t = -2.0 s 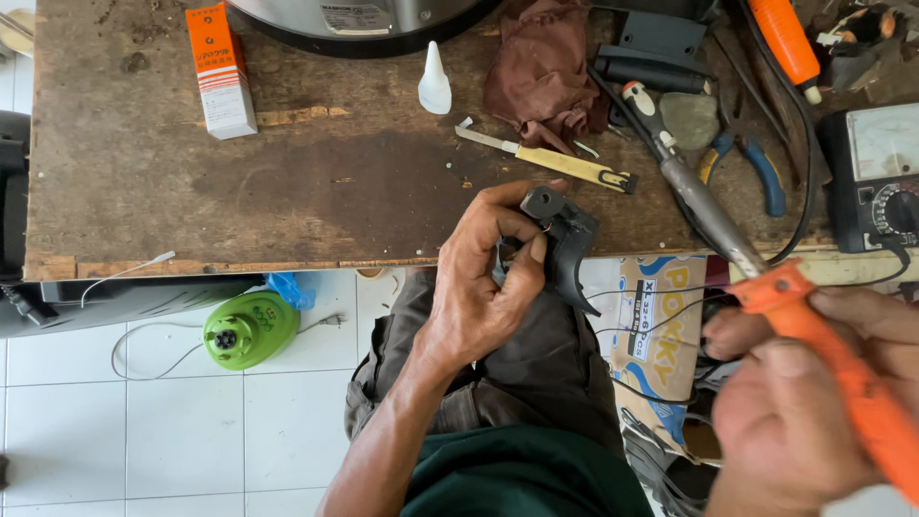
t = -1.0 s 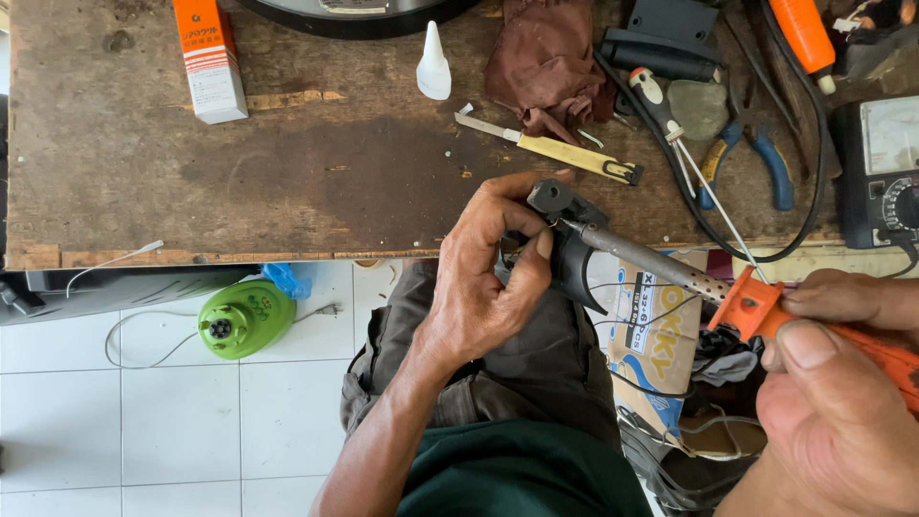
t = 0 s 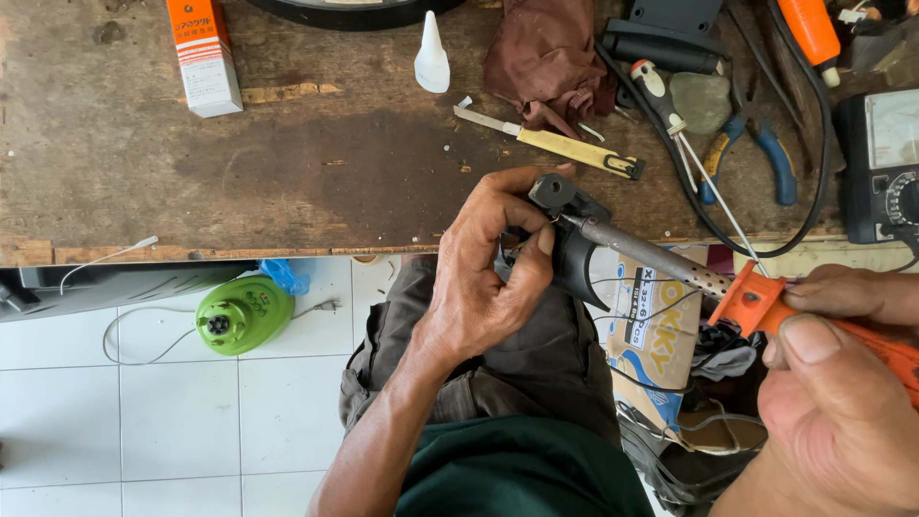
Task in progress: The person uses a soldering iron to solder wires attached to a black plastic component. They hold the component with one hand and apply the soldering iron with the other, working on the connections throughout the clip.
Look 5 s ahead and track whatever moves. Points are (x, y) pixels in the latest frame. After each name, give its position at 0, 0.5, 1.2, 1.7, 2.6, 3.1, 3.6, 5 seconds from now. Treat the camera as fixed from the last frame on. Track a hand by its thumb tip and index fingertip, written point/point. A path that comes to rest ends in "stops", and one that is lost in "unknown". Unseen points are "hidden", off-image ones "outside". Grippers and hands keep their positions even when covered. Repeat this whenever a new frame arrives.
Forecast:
right hand: (809, 339)/(804, 302) (814, 345)/(812, 305) (810, 343)/(807, 300) (816, 339)/(810, 296) (818, 340)/(814, 299) (815, 327)/(815, 288) stops

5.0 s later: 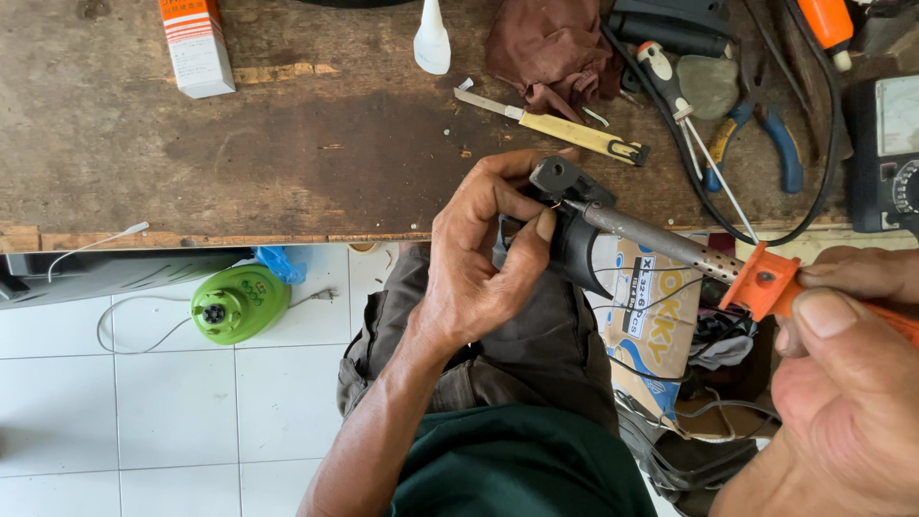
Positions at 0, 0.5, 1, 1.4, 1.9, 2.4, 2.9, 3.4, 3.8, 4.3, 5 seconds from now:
orange soldering iron: (762, 281) (765, 283) (764, 283) (763, 282) (763, 283) (763, 283) (763, 284) (762, 283) (778, 301) (759, 294) (757, 289)
right hand: (819, 310)/(823, 274) (822, 313)/(824, 281) (821, 314)/(820, 286) (818, 315)/(819, 289) (814, 315)/(817, 286) (816, 317)/(815, 290) (815, 317)/(815, 290) (814, 315)/(815, 285) (831, 344)/(824, 302) (814, 336)/(805, 311) (809, 330)/(803, 322)

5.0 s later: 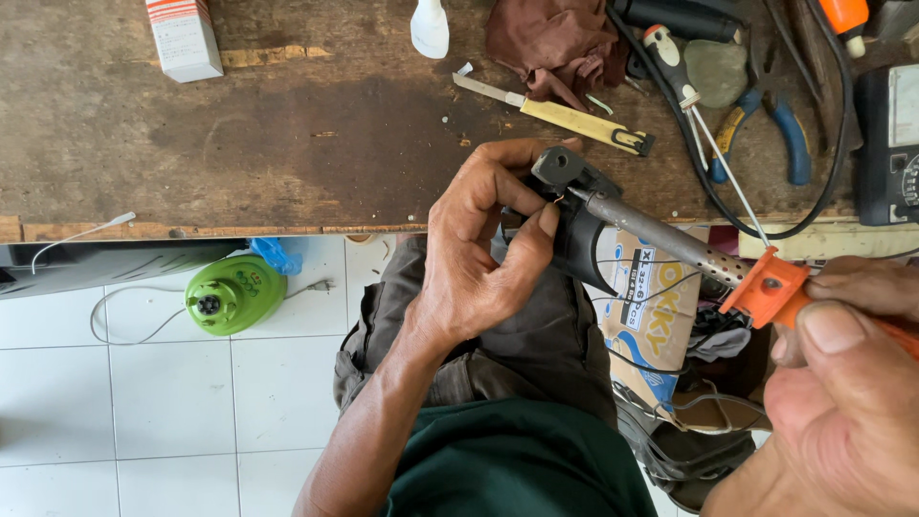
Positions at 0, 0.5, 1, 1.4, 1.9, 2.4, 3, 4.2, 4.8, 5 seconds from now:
orange soldering iron: (768, 287) (766, 283) (764, 283) (763, 282) (763, 282) (895, 275) (615, 171) (561, 168) (543, 127) (524, 139)
curved black plastic component with wire: (577, 213) (575, 211) (576, 210) (575, 210) (574, 211) (571, 209) (540, 190) (503, 190) (485, 172) (474, 179)
left hand: (546, 213)/(540, 223) (544, 211)/(537, 221) (543, 211)/(538, 221) (544, 209)/(534, 221) (543, 211)/(536, 220) (537, 208)/(529, 223) (510, 211)/(503, 203) (470, 186)/(467, 209) (432, 186)/(414, 175) (430, 203)/(433, 160)
right hand: (822, 330)/(815, 321) (821, 322)/(812, 309) (817, 322)/(818, 297) (815, 320)/(810, 299) (816, 318)/(808, 308) (915, 446)/(834, 298) (547, 246)/(616, 194) (514, 243)/(550, 193) (519, 203)/(530, 165) (515, 206)/(522, 178)

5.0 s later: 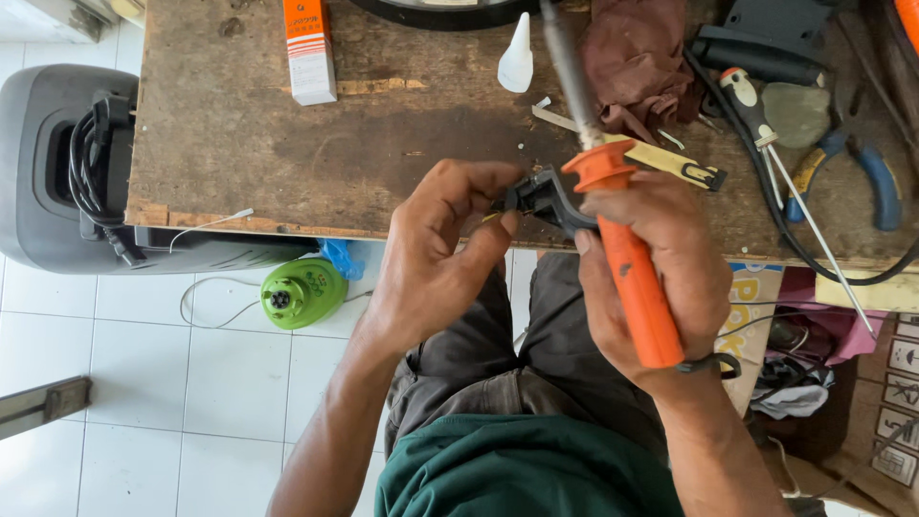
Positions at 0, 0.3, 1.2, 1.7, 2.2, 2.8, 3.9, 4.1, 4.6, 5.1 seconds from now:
orange soldering iron: (602, 168) (531, 169) (716, 292) (651, 249) (637, 238) (638, 239) (641, 242) stops
curved black plastic component with wire: (551, 201) (519, 217) (555, 157) (545, 185) stops
left hand: (508, 219)/(515, 183) (510, 220)/(515, 207) (502, 220)/(516, 190) (511, 227)/(512, 182) stops
right hand: (587, 227)/(597, 202) (559, 200)/(525, 200) (742, 314)/(743, 290) (673, 259)/(681, 249) (659, 249)/(665, 239) (658, 245)/(669, 240) (665, 247)/(673, 247) (663, 247)/(673, 247) (661, 247)/(671, 248) (655, 255)/(670, 247)

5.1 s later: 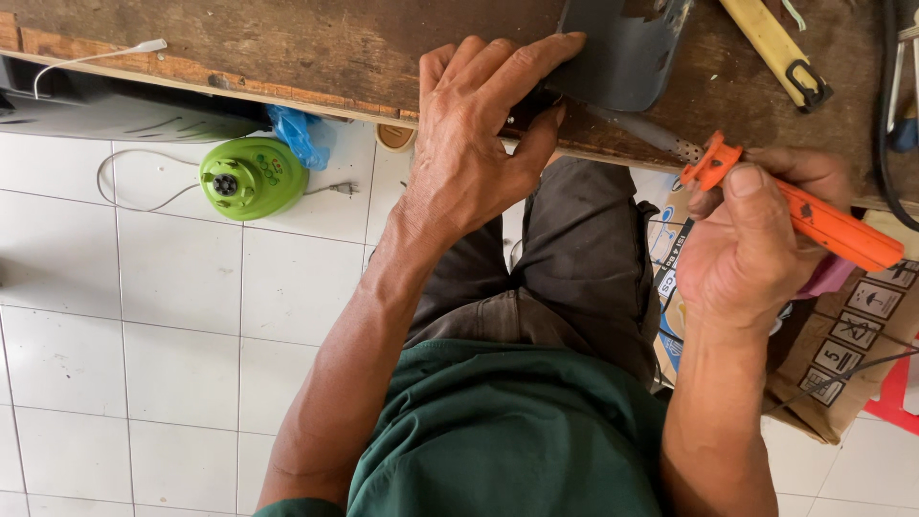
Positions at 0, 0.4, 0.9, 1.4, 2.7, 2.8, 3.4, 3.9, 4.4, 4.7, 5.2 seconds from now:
orange soldering iron: (712, 162) (710, 164) (710, 167) (706, 170) (770, 225) (802, 216) (888, 12) outside outside outside outside
curved black plastic component with wire: (615, 49) (613, 49) (614, 49) (614, 50) (614, 50) (620, 47) (665, 21) outside outside outside (784, 23)
left hand: (556, 110)/(577, 42) (556, 108)/(576, 41) (553, 111)/(576, 41) (546, 110)/(576, 42) (546, 112)/(577, 43) (551, 109)/(576, 42) (562, 110)/(579, 36) (565, 95)/(565, 35) (586, 32)/outside outside outside
right hand: (745, 177)/(754, 167) (741, 178)/(760, 167) (739, 183)/(755, 172) (732, 189)/(750, 177) (791, 260)/(812, 236) (826, 267)/(845, 230) (705, 144)/(822, 60) (718, 103)/(792, 43) (761, 53)/outside outside outside

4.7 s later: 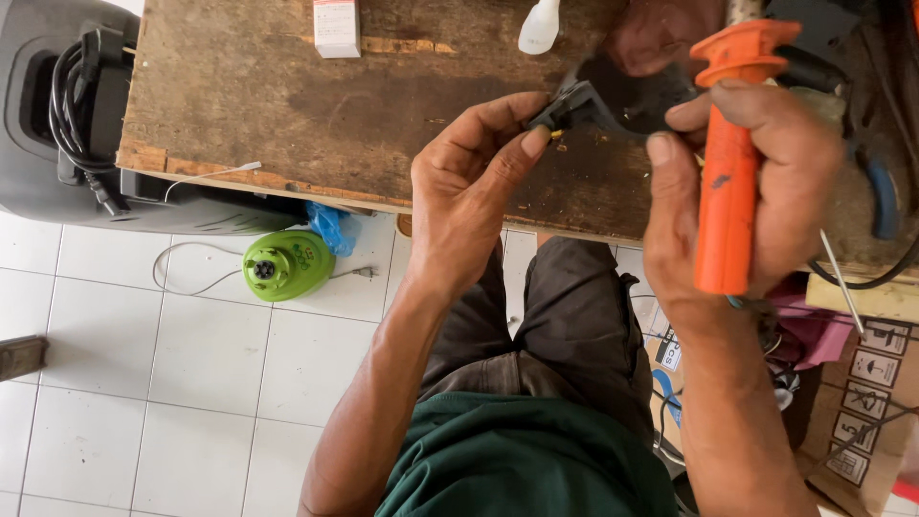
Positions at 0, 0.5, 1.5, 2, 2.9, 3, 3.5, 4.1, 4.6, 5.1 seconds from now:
orange soldering iron: (741, 65) (818, 75) (803, 165) (801, 156) (783, 191) (816, 266) (699, 321) (687, 308) stops
curved black plastic component with wire: (620, 101) (632, 151) (638, 175) (637, 180) (619, 183) (621, 186) (612, 164) stops
left hand: (537, 138)/(537, 99) (543, 111)/(563, 97) (565, 148)/(590, 106) (563, 144)/(580, 139) (546, 241)/(544, 208) (544, 239)/(544, 213) (542, 218)/(542, 196) (555, 219)/(557, 175) (556, 220)/(562, 186) (554, 219)/(558, 185)
right hand: (673, 133)/(734, 101) (690, 157)/(810, 112) (699, 227)/(806, 204) (708, 214)/(794, 198) (742, 264)/(795, 230) (834, 332)/(834, 292) (730, 354)/(731, 331) (716, 339)/(718, 317) (713, 339)/(714, 319) (703, 337)/(710, 319)

